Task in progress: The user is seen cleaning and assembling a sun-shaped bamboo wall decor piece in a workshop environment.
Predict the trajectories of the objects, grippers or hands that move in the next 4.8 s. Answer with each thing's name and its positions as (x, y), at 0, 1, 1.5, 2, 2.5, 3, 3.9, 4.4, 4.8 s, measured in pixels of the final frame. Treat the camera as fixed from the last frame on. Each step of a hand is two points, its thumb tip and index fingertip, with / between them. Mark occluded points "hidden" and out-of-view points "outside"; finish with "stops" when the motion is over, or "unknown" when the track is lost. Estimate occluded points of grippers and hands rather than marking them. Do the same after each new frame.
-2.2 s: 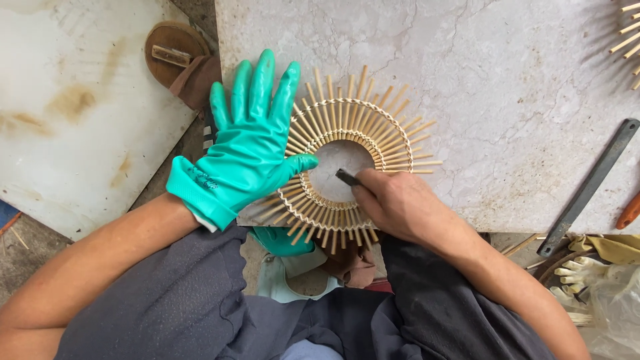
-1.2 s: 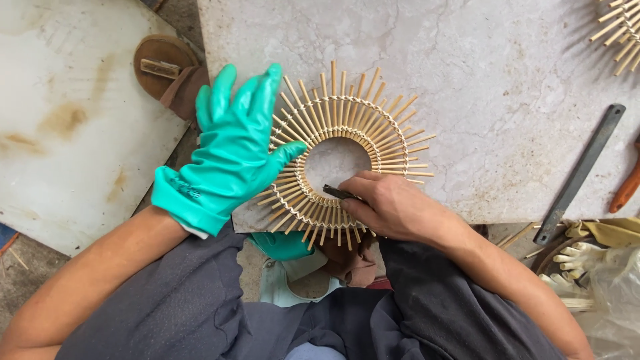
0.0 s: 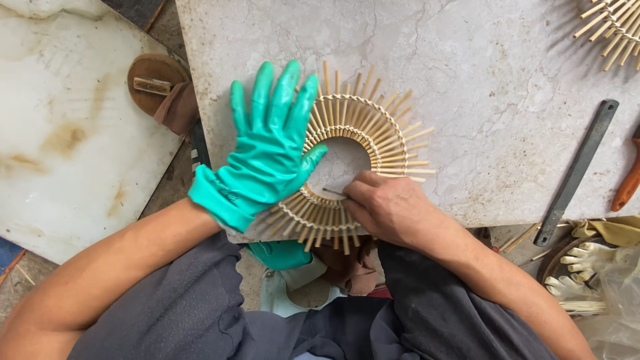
sun-shaped bamboo ring: (338, 165) (345, 150) (342, 145) (368, 130) (369, 101) (355, 115) (375, 131) (388, 133) (416, 123)
green-handled scraper: (342, 195) (443, 138) (503, 104) (517, 123) stops
left hand: (324, 153)/(309, 81) (315, 150)/(288, 61) (260, 130)/(238, 74) (246, 96)/(250, 64) (256, 129)/(261, 100) (316, 136)/(312, 78) (204, 65)/(191, 29) (200, 93)/(245, 92) (278, 92)/(293, 86)
right hand: (346, 207)/(349, 194) (350, 202)/(346, 185) (481, 118)/(495, 108) (483, 127)/(477, 123) (451, 153)/(456, 143) (397, 98)/(397, 91) (356, 181)/(360, 176) (447, 142)/(430, 131) (496, 117)/(477, 107)

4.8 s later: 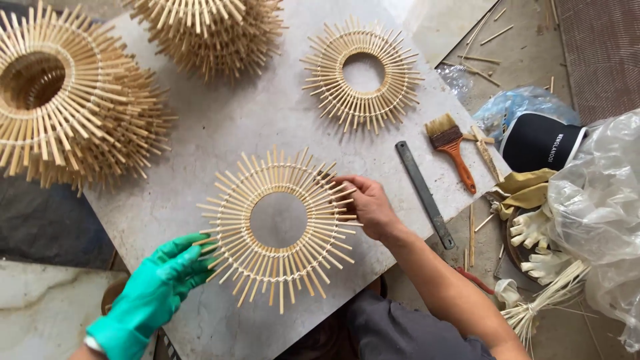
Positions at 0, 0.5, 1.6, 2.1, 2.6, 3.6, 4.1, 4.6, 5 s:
sun-shaped bamboo ring: (278, 221) (347, 78) hidden hidden hidden (351, 106) stops
sun-shaped bamboo ring: hidden hidden outside outside outside (227, 219) stops
left hand: (191, 249)/(205, 238) (276, 74)/(278, 68) outside outside outside (276, 257)/(263, 225) (273, 250)/(268, 225) (274, 250)/(264, 226) (266, 253)/(263, 241)
right hand: (345, 183)/(332, 184) (404, 70)/(400, 73) unknown

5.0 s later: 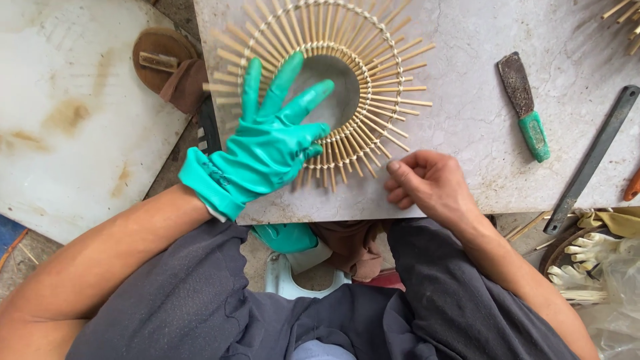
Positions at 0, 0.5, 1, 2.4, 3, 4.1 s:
sun-shaped bamboo ring: (322, 90) (327, 87) (325, 94) (324, 115) (328, 116) (331, 115)
left hand: (319, 149)/(321, 132) (336, 155)/(341, 126) (337, 157)/(348, 122) (321, 150)/(341, 120) (328, 154)/(333, 133) (337, 165)/(347, 123)
right hand: (390, 168)/(387, 177) (384, 165)/(381, 170) (379, 178)/(389, 180) (344, 177)/(342, 171) (350, 181)/(348, 181) (360, 171)/(353, 173)

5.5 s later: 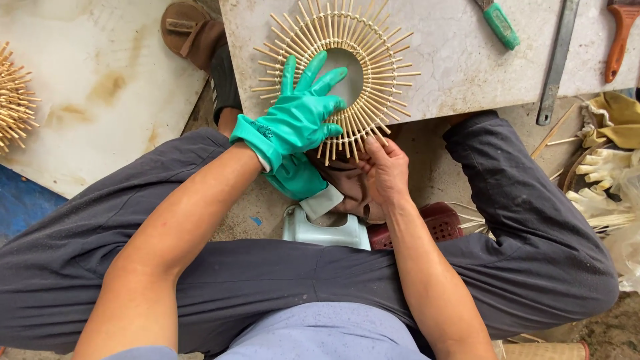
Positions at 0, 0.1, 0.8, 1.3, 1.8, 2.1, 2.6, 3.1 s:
right hand: (370, 140)/(364, 139) (369, 138)/(364, 138) (372, 132)/(377, 143) (372, 136)/(368, 138) (371, 139)/(366, 140) stops

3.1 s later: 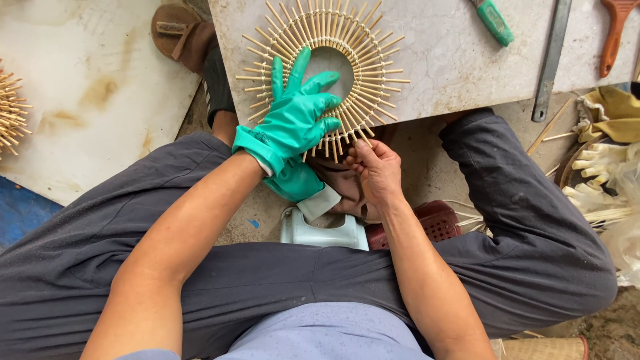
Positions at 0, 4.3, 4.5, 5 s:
sun-shaped bamboo ring: (325, 75) outside (637, 147) (550, 195)
dark gray rag: hidden (372, 77) (349, 159) (223, 121)
left hand: (337, 126)/(338, 105) (370, 104)/(379, 71) (352, 174)/(361, 150) (270, 114)/(267, 92)
right hand: (360, 142)/(357, 143) outside outside (610, 275)/(593, 249)

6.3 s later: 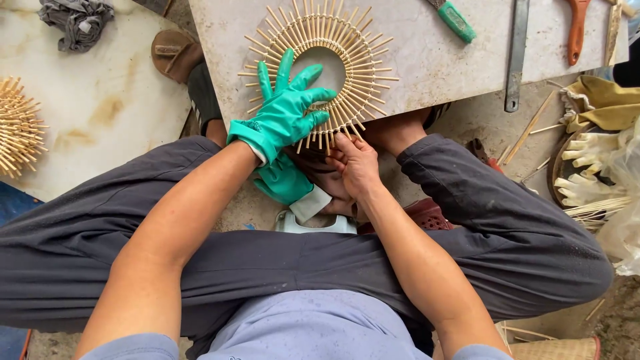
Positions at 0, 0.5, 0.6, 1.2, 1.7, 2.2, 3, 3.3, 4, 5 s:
left hand: (327, 118)/(332, 100) (318, 120)/(322, 110) (321, 119)/(324, 103) (323, 122)/(330, 99) (314, 127)/(322, 112) (317, 125)/(321, 113) (321, 124)/(327, 102) (311, 129)/(318, 115) (318, 123)/(322, 108) (312, 129)/(323, 113)
right hand: (341, 136)/(339, 137) (351, 139)/(346, 140) (347, 139)/(343, 141) (349, 139)/(345, 140) (352, 138)/(348, 141) (347, 141)/(342, 142) (347, 138)/(343, 140) (350, 139)/(344, 139) (340, 146)/(338, 148) (357, 140)/(352, 142)

